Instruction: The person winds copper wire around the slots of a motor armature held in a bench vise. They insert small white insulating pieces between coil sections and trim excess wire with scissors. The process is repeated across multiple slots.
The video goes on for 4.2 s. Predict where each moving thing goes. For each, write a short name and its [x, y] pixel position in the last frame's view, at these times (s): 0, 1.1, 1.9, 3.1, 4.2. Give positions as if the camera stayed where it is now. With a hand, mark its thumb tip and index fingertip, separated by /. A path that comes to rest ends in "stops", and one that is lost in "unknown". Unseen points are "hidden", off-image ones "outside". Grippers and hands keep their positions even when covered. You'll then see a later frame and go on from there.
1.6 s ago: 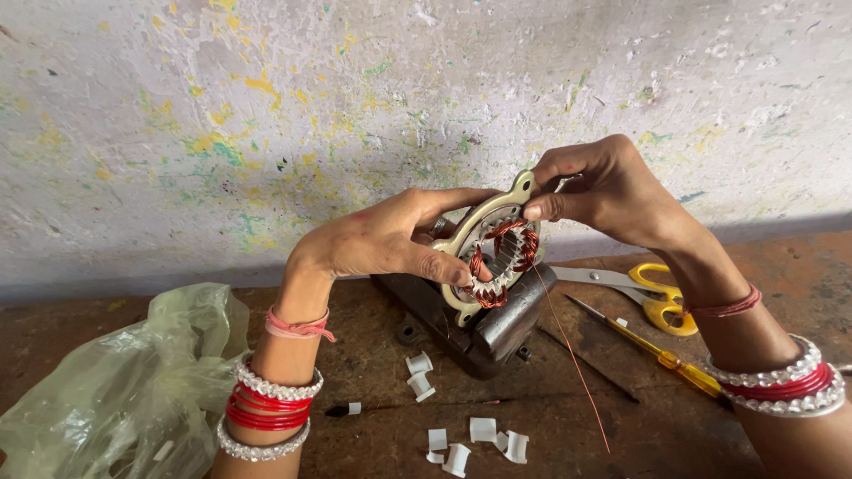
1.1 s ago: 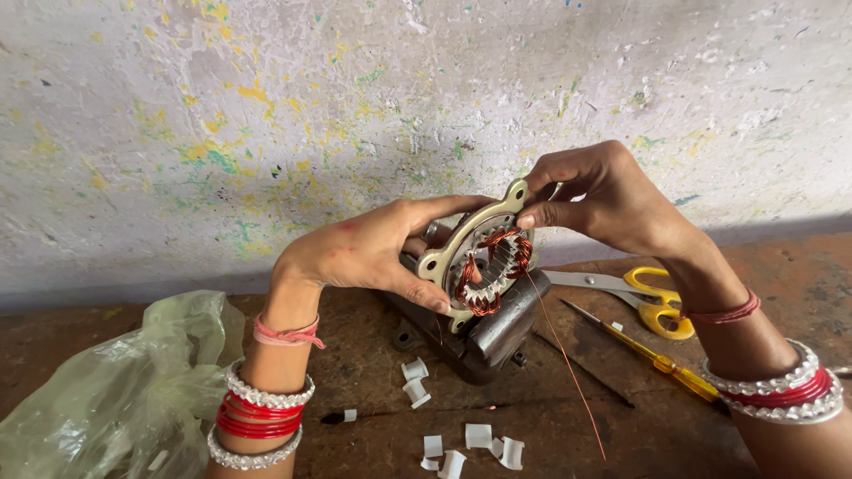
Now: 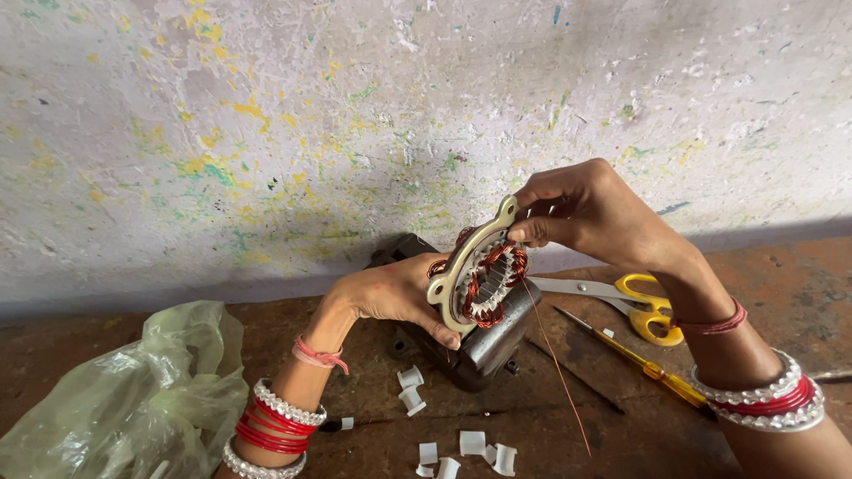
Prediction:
left hand: [452, 349]/[483, 296] [457, 366]/[502, 224] [429, 281]/[467, 191] [466, 263]/[496, 227] [481, 285]/[491, 218]
right hand: [519, 234]/[513, 224] [521, 237]/[514, 229] [544, 248]/[541, 227] [471, 369]/[461, 298] [500, 277]/[514, 229]

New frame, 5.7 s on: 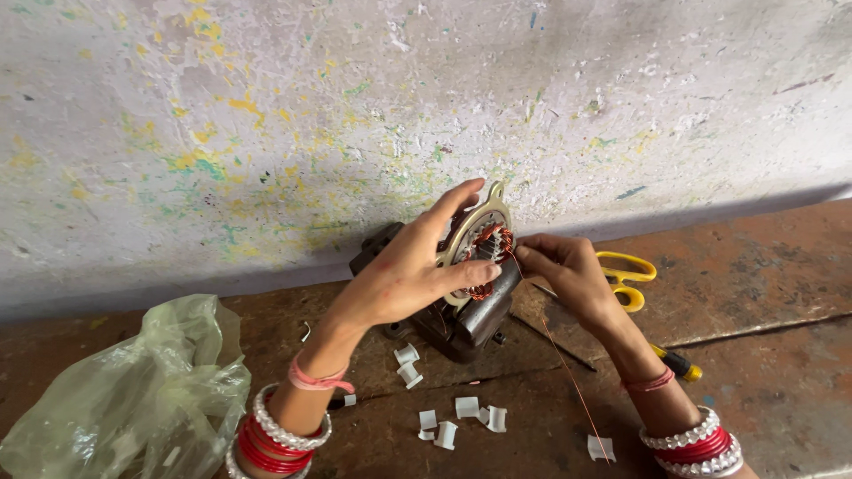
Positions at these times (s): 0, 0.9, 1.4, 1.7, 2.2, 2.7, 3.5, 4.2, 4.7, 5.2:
loose end of copper wire: [566, 366] [566, 403] stops
left hand: [495, 278]/[479, 187] [447, 337]/[477, 227] [456, 328]/[489, 236] [453, 322]/[479, 254] [455, 328]/[483, 231] [464, 327]/[494, 227] [460, 323]/[488, 224] [465, 325]/[502, 232] [467, 323]/[487, 216] [462, 339]/[490, 236]
right hand: [523, 253]/[510, 244] [515, 336]/[518, 332] [497, 347]/[517, 358] [500, 342]/[513, 356] [503, 349]/[503, 333] [502, 352]/[502, 337] [510, 354]/[512, 333] [532, 316]/[534, 310] [540, 262]/[559, 170] [434, 296]/[474, 210]

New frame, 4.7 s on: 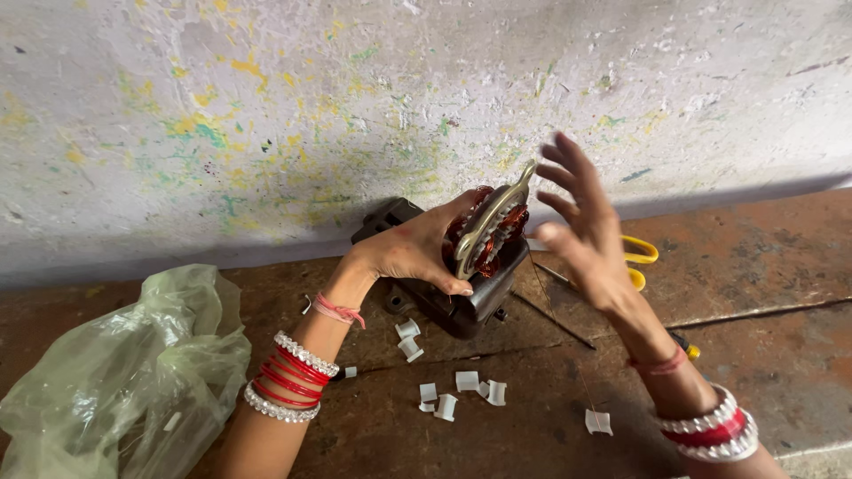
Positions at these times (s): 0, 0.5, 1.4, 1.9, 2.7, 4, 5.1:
thin metal vise handle: [552, 321] [552, 321] [552, 321] [552, 321] hidden [529, 281] [518, 289]
left hand: [467, 297]/[489, 189] [462, 313]/[492, 211] [468, 308]/[491, 201] [471, 288]/[494, 179] [468, 283]/[485, 183] [474, 284]/[494, 187] [474, 281]/[493, 183]
right hand: [546, 233]/[566, 140] [435, 268]/[478, 179] [444, 270]/[493, 176] [567, 213]/[482, 163] [534, 302]/[539, 290] [559, 263]/[560, 241] [541, 282]/[539, 263]

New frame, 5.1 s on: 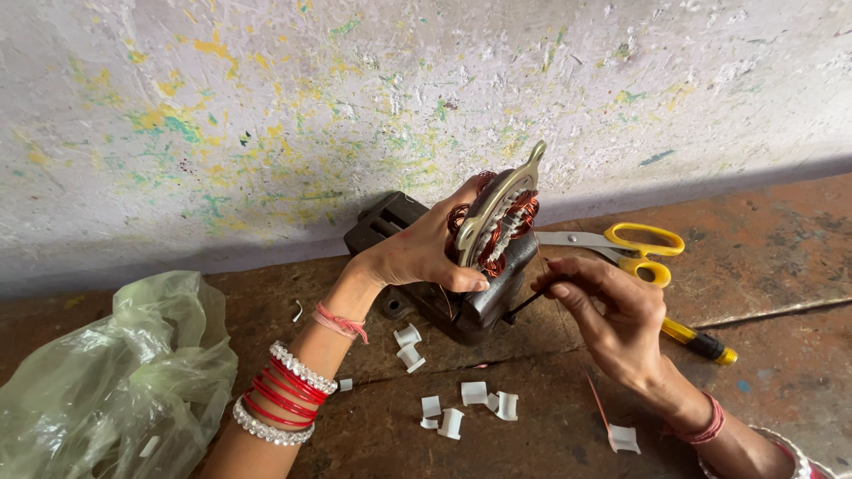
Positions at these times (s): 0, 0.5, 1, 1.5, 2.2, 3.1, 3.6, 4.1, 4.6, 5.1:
thin metal vise handle: [532, 298] [530, 292] [535, 290] [532, 288] [532, 284] [533, 292] hidden hidden hidden [579, 290]
left hand: [481, 288]/[501, 176] [479, 285]/[495, 176] [478, 293]/[508, 187] [468, 286]/[504, 186] [473, 289]/[496, 175] [480, 297]/[506, 184] [484, 299]/[515, 195] [481, 293]/[498, 180] [475, 293]/[503, 181] [455, 299]/[508, 175]
right hand: [558, 287]/[555, 265] [571, 245]/[558, 243] [580, 227]/[557, 242] [572, 215]/[559, 230] [528, 245]/[531, 250] [557, 239]/[528, 238] [532, 242]/[537, 239] [545, 232]/[541, 224] [527, 302]/[521, 286] [551, 259]/[540, 244]

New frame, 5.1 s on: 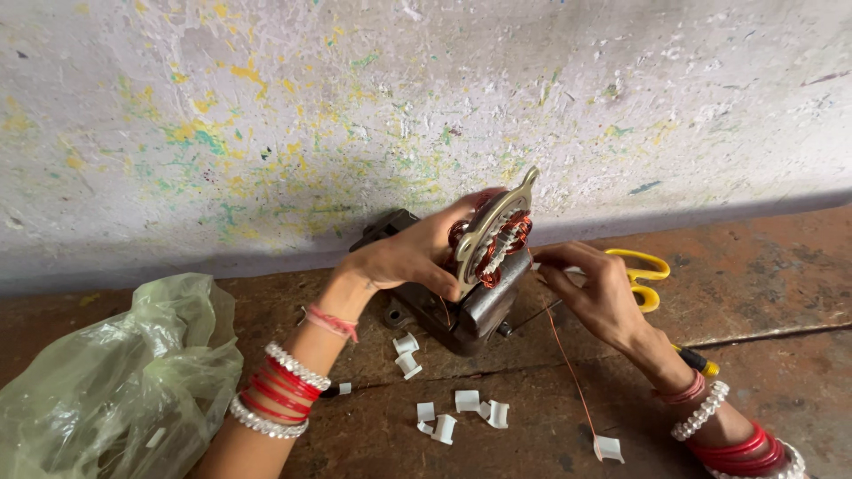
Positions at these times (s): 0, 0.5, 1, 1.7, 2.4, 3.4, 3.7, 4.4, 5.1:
loose end of copper wire: [570, 367] [570, 367] [602, 348] [650, 318] [605, 335] [552, 289] [531, 272] [533, 281] [490, 297]
left hand: [460, 302]/[511, 193] [444, 213]/[437, 213] [572, 359]/[558, 373] [613, 348]/[603, 338] [602, 349]/[587, 343] [494, 234]/[491, 237] [452, 197]/[457, 200] [494, 217]/[506, 234] [484, 227]/[498, 223]
right hand: [547, 272]/[538, 258] [548, 336]/[530, 291] [650, 426]/[658, 419] [683, 328]/[684, 326] [612, 345]/[623, 325] [563, 198]/[560, 204] [540, 234]/[537, 233] [528, 232]/[537, 232] [492, 343]/[501, 308]

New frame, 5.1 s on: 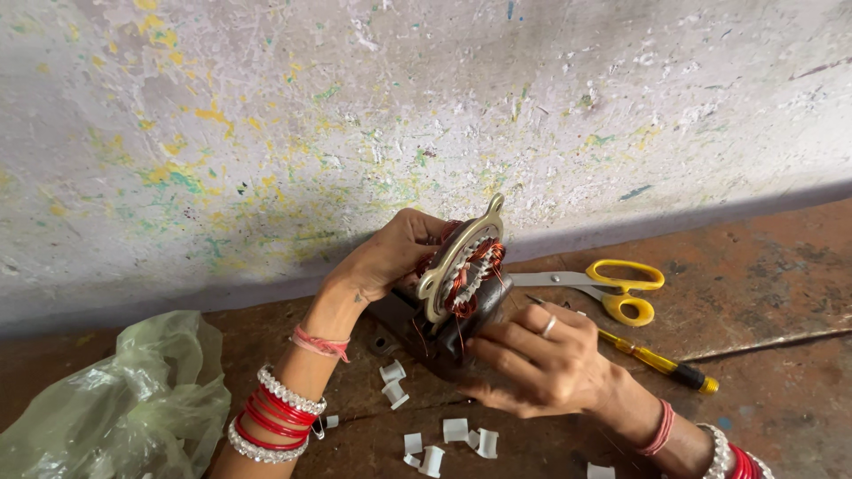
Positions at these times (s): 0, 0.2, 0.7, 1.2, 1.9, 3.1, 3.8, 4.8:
loose end of copper wire: [461, 333] [468, 333] [491, 311] [486, 301] [474, 307] [473, 304] [470, 301] [484, 295]
left hand: [462, 253]/[476, 248] [463, 247]/[479, 244] [462, 244]/[476, 240] [449, 260]/[466, 235] [432, 266]/[456, 238] [437, 260]/[454, 236] [441, 240]/[453, 238] [429, 272]/[438, 246]
right hand: [471, 378]/[478, 340] [480, 350]/[491, 337] [501, 317]/[509, 315] [503, 312]/[508, 306] [488, 323]/[479, 305] [492, 328]/[480, 304] [487, 324]/[477, 300] [509, 321]/[494, 301]

